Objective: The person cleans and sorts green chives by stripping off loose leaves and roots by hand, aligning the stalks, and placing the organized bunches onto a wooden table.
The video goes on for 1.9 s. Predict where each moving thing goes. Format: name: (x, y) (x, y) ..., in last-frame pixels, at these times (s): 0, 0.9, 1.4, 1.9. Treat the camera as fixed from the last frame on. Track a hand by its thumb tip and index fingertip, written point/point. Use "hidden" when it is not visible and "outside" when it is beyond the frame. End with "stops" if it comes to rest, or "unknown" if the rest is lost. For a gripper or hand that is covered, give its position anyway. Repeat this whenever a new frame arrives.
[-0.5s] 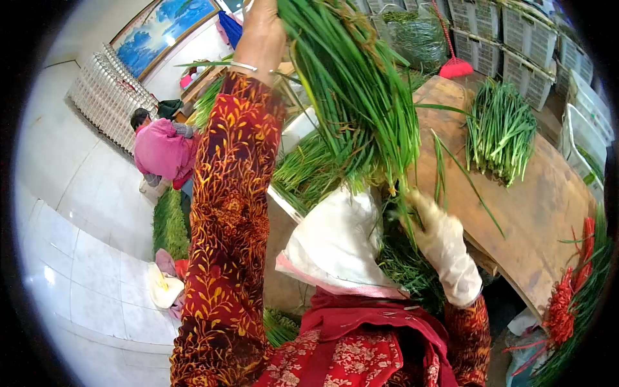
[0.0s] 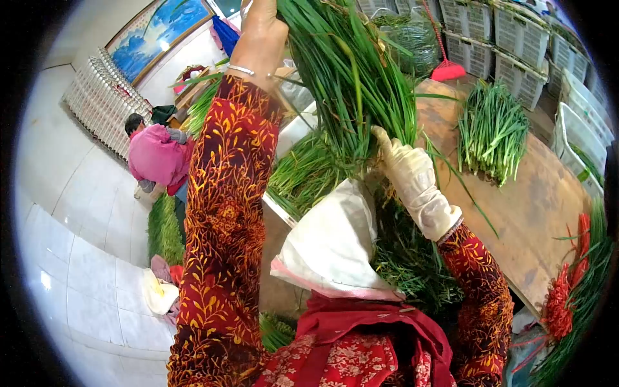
large bunch of long green chives: (348, 77) (364, 102) (372, 73) (329, 103)
left hand: outside outside outside outside/(238, 3)
right hand: (397, 151)/(382, 126) (418, 285)/(423, 289) (394, 151)/(386, 172) (426, 293)/(432, 286)

